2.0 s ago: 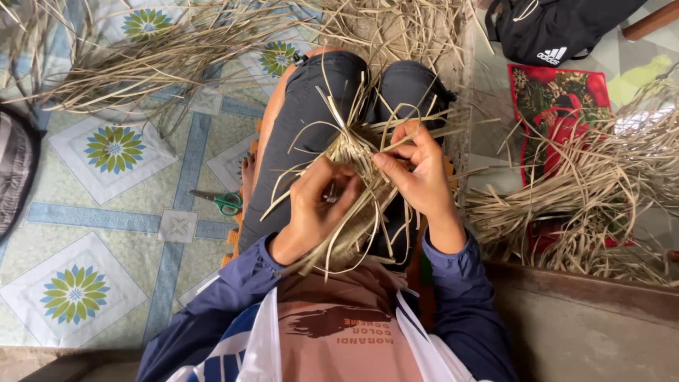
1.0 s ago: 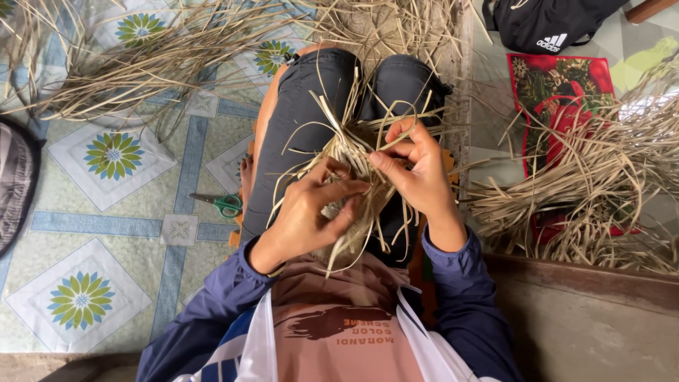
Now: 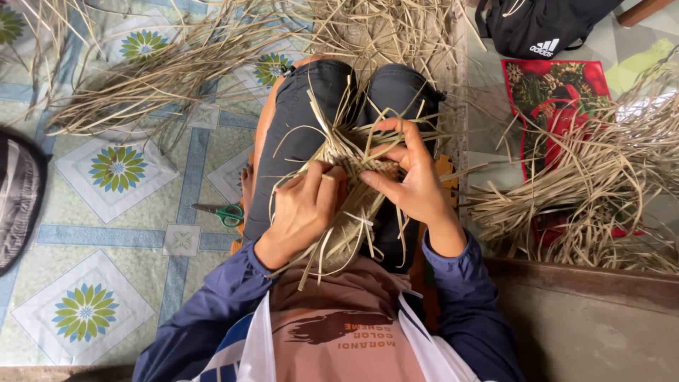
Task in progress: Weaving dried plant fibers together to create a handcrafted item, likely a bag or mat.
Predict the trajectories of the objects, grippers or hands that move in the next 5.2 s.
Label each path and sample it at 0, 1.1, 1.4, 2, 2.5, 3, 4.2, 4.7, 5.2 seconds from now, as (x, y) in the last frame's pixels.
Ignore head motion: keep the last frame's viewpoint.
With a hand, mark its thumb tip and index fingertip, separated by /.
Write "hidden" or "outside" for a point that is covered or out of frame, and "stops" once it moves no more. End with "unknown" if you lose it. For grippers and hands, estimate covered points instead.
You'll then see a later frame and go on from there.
pink-handled metal weaving hook: (350, 215) hidden hidden hidden (165, 214) (356, 208) (270, 223) (271, 224) (265, 227)
left hand: (342, 176)/(338, 170) (265, 217)/(262, 214) (265, 219)/(263, 215) (265, 229)/(262, 227) (225, 232)/(218, 247) (346, 206)/(335, 204) (334, 180)/(341, 192) (350, 189)/(356, 188) (330, 182)/(343, 193)
right hand: (359, 175)/(377, 122) (367, 168)/(361, 161) (365, 173)/(363, 166) (367, 171)/(370, 157) (363, 170)/(362, 162) (376, 165)/(384, 169) (386, 177)/(385, 158) (394, 172)/(396, 148) (384, 173)/(395, 142)

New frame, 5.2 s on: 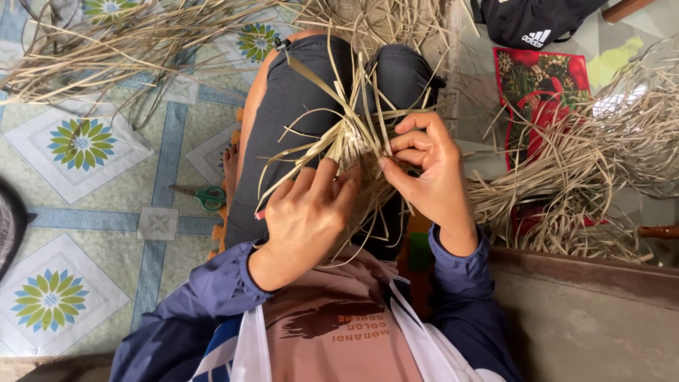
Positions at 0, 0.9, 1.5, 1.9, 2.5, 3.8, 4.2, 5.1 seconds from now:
partly woven straw piece: (360, 178) (359, 179) (356, 179) (353, 177) (340, 191) (348, 190) (348, 184) (362, 171)
left hand: (337, 169)/(347, 181) (342, 171)/(352, 176) (337, 165)/(355, 164) (341, 168)/(337, 167) (327, 198)/(337, 207) (316, 203)/(323, 186) (338, 211)/(349, 204) (335, 213)/(342, 199)
right hand: (383, 161)/(399, 129) (380, 160)/(395, 133) (378, 158)/(394, 132) (378, 156)/(385, 137) (358, 167)/(357, 160) (390, 175)/(378, 135) (378, 176)/(363, 156) (380, 202)/(376, 204)

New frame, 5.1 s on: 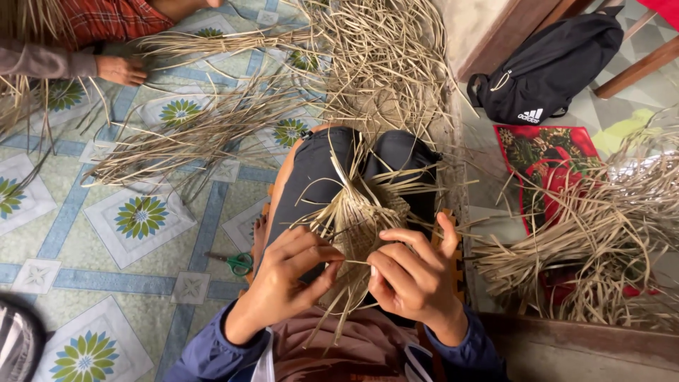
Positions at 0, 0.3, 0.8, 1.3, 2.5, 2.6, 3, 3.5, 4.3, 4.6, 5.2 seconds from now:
partly woven straw piece: (358, 233) (359, 231) (359, 228) (356, 228) (359, 227) (358, 229) (350, 248) (352, 251) (354, 252) stops
left hand: (335, 271)/(340, 259) (348, 272)/(349, 260) (345, 266)/(339, 260) (339, 269)/(343, 259) (340, 266)/(347, 257) (330, 260)/(337, 249) (357, 212)/(366, 204) (363, 225)/(368, 212) (363, 221)/(376, 236) (367, 219)/(372, 218) (384, 215)/(369, 224)
right hand: (375, 260)/(372, 262) (361, 258)/(361, 259) (354, 256)/(354, 254) (355, 257)/(356, 257) (359, 258)/(360, 257) (374, 248)/(372, 247) (391, 222)/(384, 219) (403, 217)/(400, 215) (408, 280)/(402, 276) (408, 245)/(403, 251) (334, 295)/(331, 296)

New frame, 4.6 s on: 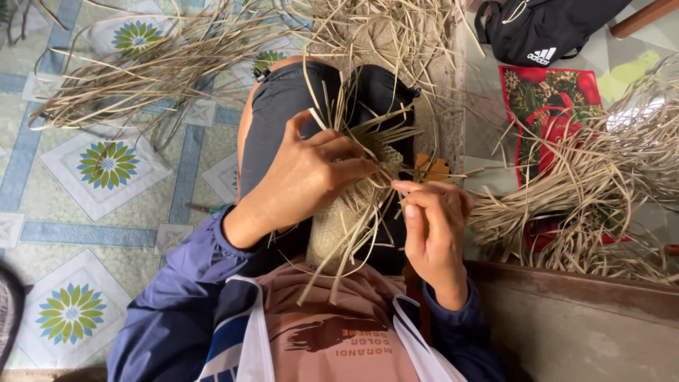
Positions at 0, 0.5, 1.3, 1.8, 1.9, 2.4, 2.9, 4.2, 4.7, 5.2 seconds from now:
pink-handled metal weaving hook: hidden hidden (308, 213) (318, 208) (326, 198) (345, 185) (346, 181) (346, 178) (342, 176) (363, 153)
left hand: (365, 172)/(370, 171) (383, 167)/(366, 177) (345, 85)/(346, 104) (340, 212)/(320, 198) (335, 203)/(331, 193) (333, 197)/(345, 186) (326, 194)/(345, 183) (313, 190)/(339, 173) (338, 189)/(339, 174) (347, 173)/(366, 141)
right hand: (410, 202)/(403, 208) (328, 254)/(324, 254) (396, 222)/(391, 221) (380, 192)/(388, 196) (384, 184)/(380, 187) (382, 171)/(381, 176) (385, 166)/(385, 169) (381, 162)/(381, 163) (376, 158)/(364, 157) (373, 164)/(368, 157)

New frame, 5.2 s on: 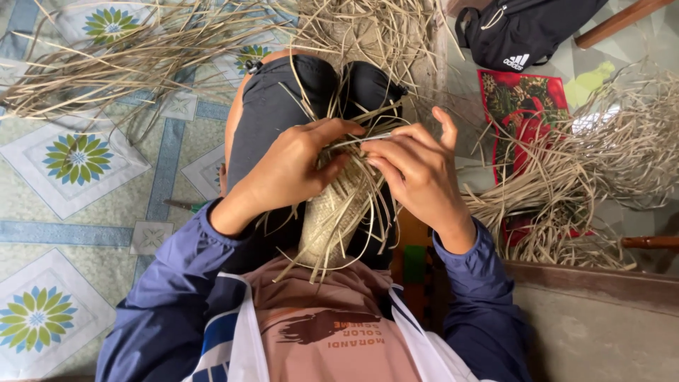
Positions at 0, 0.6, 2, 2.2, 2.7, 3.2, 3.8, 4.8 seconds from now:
partly woven straw piece: (342, 195) (350, 190) (352, 194) (353, 197) (358, 195) (358, 195) (338, 192) (342, 192)
pink-handled metal weaving hook: (361, 140) (351, 204) hidden hidden hidden hidden hidden hidden
left hand: (343, 160)/(363, 129) (346, 177)/(342, 178) (273, 212)/(281, 213) (264, 217)/(272, 218) (238, 221)/(261, 221) (236, 220)/(258, 223) (267, 218)/(267, 226) (333, 190)/(342, 174)
right hand: (368, 153)/(364, 146) (404, 153)/(422, 111) (368, 164)/(364, 163) (369, 160)/(368, 158) (374, 156)/(371, 153) (375, 157)/(377, 138) (350, 165)/(356, 154) (356, 172)/(374, 158)

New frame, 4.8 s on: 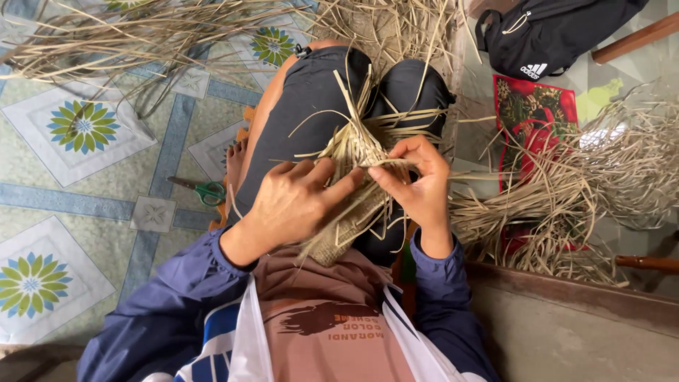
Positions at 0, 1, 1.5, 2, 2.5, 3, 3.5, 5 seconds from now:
partly woven straw piece: (355, 189) (360, 185) (359, 183) (356, 187) (360, 175) (357, 174) (356, 184) (340, 195)
pink-handled metal weaving hook: hidden hidden hidden hidden hidden (279, 196) hidden (381, 123)
left hand: (349, 187)/(358, 171) (326, 189)/(345, 180) (335, 185)/(347, 186) (332, 182)/(356, 180) (351, 195)/(367, 213) (371, 214)/(362, 209) (342, 176)/(341, 171) (380, 154)/(375, 161)
right hand: (370, 170)/(390, 157) (383, 158)/(390, 153) (381, 165)/(391, 158) (380, 164)/(386, 156) (417, 171)/(411, 166) (388, 228)/(394, 201) (400, 163)/(401, 167) (386, 167)/(378, 166)

